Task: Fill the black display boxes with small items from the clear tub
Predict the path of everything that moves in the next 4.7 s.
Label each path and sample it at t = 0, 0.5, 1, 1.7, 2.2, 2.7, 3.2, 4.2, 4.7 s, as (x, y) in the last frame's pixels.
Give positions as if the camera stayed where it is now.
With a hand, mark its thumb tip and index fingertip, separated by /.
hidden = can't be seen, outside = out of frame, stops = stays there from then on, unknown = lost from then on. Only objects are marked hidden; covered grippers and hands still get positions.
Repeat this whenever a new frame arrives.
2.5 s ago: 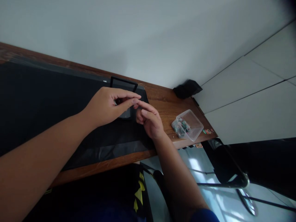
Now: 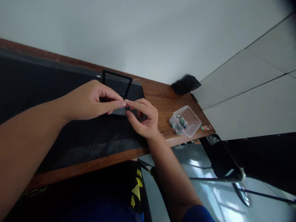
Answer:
small mauve trinket: (125, 102) (111, 99) (109, 107) hidden hidden hidden hidden hidden hidden
small silvery pink trinket: hidden hidden hidden hidden hidden hidden (182, 114) (140, 110) (127, 110)
left hand: (125, 105)/(122, 110) (108, 99)/(105, 100) (108, 106)/(104, 109) (101, 103)/(100, 102) (102, 104)/(97, 103) (104, 103)/(100, 103) (104, 106)/(102, 106) (121, 108)/(116, 110) unknown
right hand: (125, 111)/(121, 103) (129, 109)/(132, 91) (138, 104)/(140, 93) (178, 119)/(179, 116) (178, 119)/(177, 120) (178, 121)/(178, 122) (183, 115)/(180, 115) (139, 112)/(145, 109) (131, 111)/(125, 109)

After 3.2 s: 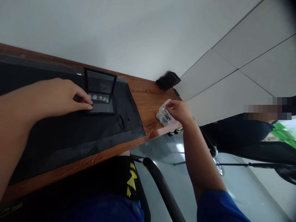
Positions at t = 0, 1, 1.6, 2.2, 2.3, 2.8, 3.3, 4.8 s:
small silvery pink trinket: (166, 107) (126, 105) (112, 104) (116, 103) (116, 102) (114, 105) (116, 106) (95, 100)
left hand: (89, 105)/(87, 106) (108, 104)/(103, 108) unknown
right hand: (167, 108)/(165, 107) (125, 106)/(131, 103) (117, 106)/(112, 104) (117, 105)/(115, 107) (116, 106)/(115, 108) (113, 106)/(116, 113) (113, 106)/(116, 111) (121, 102)/(128, 99)

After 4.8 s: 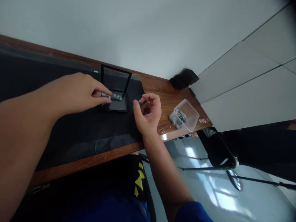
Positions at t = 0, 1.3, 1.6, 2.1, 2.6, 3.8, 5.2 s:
small silvery pink trinket: (110, 97) (109, 103) stops
small gold and silver trinket: hidden hidden hidden hidden (181, 115) (122, 82) (126, 88)
left hand: (113, 99)/(109, 96) (104, 101)/(100, 99) (105, 101)/(101, 100) (106, 101)/(102, 100) (106, 101)/(103, 98) (129, 92)/(124, 82) (112, 102)/(110, 97)
right hand: (135, 101)/(142, 97) (181, 103)/(186, 103) (179, 113)/(184, 113) (175, 116)/(175, 116) (182, 116)/(183, 116) (113, 90)/(121, 89) (126, 87)/(125, 89)

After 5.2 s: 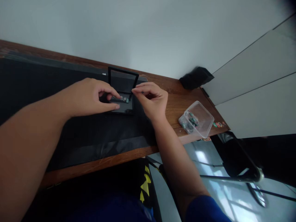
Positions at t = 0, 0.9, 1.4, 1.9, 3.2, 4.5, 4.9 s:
small gold and silver trinket: (132, 91) (125, 101) (126, 104) (122, 108) (123, 107) (137, 103) (137, 104)
left hand: (119, 105)/(117, 99) (112, 105)/(111, 102) (112, 104)/(109, 103) (113, 104)/(110, 104) (112, 104)/(110, 103) (134, 101)/(135, 99) (126, 102)/(133, 98)
right hand: (133, 89)/(132, 91) (129, 104)/(122, 101) (131, 107)/(123, 104) (123, 109)/(121, 108) (124, 108)/(122, 106) (135, 99)/(135, 104) (136, 98)/(136, 103)

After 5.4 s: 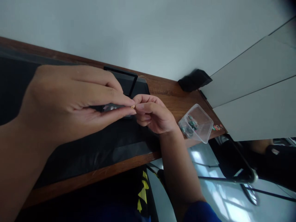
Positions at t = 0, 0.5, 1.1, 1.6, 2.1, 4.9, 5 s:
small gold and silver trinket: (134, 107) (139, 108) (116, 109) stops
right hand: (132, 106)/(135, 107) (135, 105)/(138, 107) (109, 129)/(120, 120) (111, 116)/(125, 114) (120, 109)/(130, 112) (190, 124)/(188, 124) (192, 125)/(189, 126)

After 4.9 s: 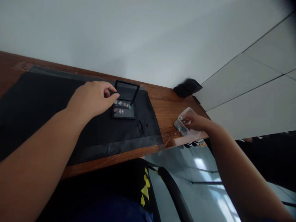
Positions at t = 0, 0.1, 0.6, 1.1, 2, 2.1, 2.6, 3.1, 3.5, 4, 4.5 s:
small dark shiny trinket: hidden hidden (192, 116) (189, 110) (131, 100) (131, 100) (139, 96) (133, 100) (130, 105) (126, 113) (126, 113)
left hand: (118, 97)/(115, 95) (118, 98)/(115, 96) (123, 100)/(117, 99) (124, 99)/(117, 96) (134, 100)/(134, 98) (135, 100)/(135, 98) (133, 114)/(126, 110) (131, 114)/(126, 110) (130, 116)/(126, 111) (124, 99)/(119, 97) (121, 101)/(115, 100)
right hand: (184, 124)/(182, 125) (186, 126)/(184, 127) (195, 117)/(192, 120) (187, 111)/(188, 112) (130, 100)/(131, 100) (130, 99)/(131, 101) (138, 92)/(139, 96) (131, 97)/(135, 100) (126, 104)/(131, 104) (126, 112)/(129, 107) (129, 110)/(131, 105)

